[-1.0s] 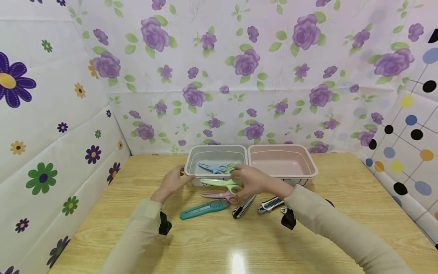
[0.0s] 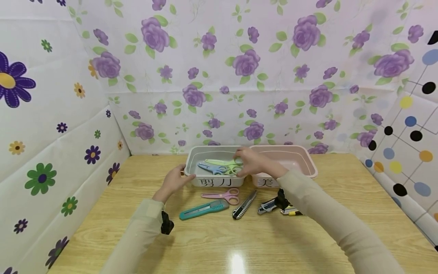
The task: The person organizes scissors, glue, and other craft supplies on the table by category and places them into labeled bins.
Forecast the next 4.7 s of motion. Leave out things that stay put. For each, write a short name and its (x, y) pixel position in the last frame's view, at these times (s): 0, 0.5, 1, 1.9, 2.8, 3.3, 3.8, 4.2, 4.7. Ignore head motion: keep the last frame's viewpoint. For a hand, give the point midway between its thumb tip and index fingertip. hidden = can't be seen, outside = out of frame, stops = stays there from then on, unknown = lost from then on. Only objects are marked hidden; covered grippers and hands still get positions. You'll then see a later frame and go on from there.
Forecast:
right hand: (232, 166) (234, 161) (233, 165) (227, 164) (232, 194) (232, 194) (230, 195) stops

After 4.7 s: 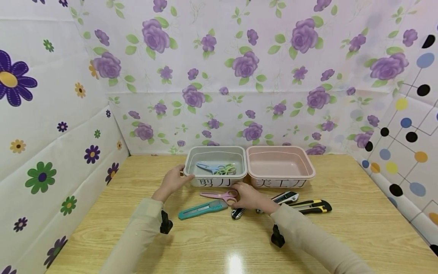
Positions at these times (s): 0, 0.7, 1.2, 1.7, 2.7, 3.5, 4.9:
pink scissors: (223, 196) (224, 198) (225, 199) (226, 197) (228, 192) (229, 184) (227, 165)
right hand: (228, 195) (227, 200) (229, 200) (230, 198) (233, 193) (234, 184) (231, 167)

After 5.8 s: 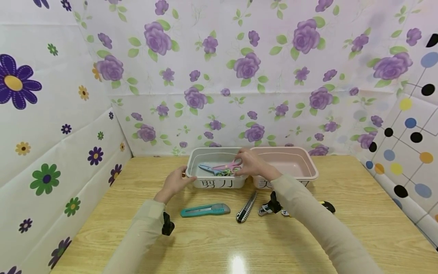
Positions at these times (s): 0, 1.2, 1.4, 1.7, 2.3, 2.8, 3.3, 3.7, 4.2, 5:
right hand: (232, 168) (227, 165) (230, 165) (233, 164) (245, 169) (262, 184) (288, 200) (302, 208) (305, 208) (305, 211)

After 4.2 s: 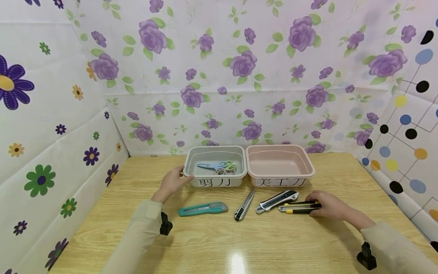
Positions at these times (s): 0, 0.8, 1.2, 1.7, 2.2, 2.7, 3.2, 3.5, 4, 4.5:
yellow and black utility knives: (305, 207) (304, 208) (302, 208) (300, 201) (295, 189) (291, 176) (289, 166) (287, 165) (281, 165) (280, 166)
right hand: (302, 206) (302, 208) (300, 208) (300, 200) (295, 190) (291, 176) (287, 165) (285, 164) (279, 164) (278, 165)

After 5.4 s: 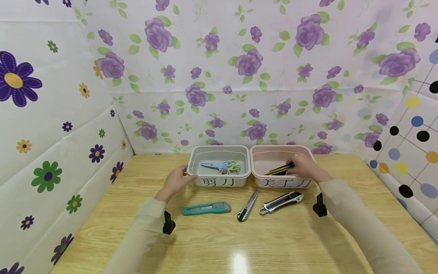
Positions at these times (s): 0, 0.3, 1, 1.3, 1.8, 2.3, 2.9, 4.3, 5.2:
black and silver utility knife: (281, 202) (281, 202) (281, 202) (281, 202) (282, 202) (281, 202) (281, 205) (282, 188) (290, 166)
right hand: (282, 169) (281, 166) (276, 171) (275, 185) (279, 197) (281, 200) (283, 205) (285, 187) (294, 167)

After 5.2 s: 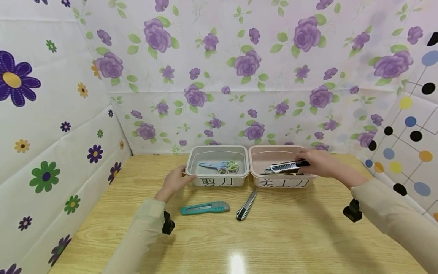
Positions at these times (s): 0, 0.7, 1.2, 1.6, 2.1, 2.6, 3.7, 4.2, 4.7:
right hand: (292, 167) (290, 162) (288, 161) (284, 161) (282, 165) (282, 167) (284, 170) (282, 161) (275, 160)

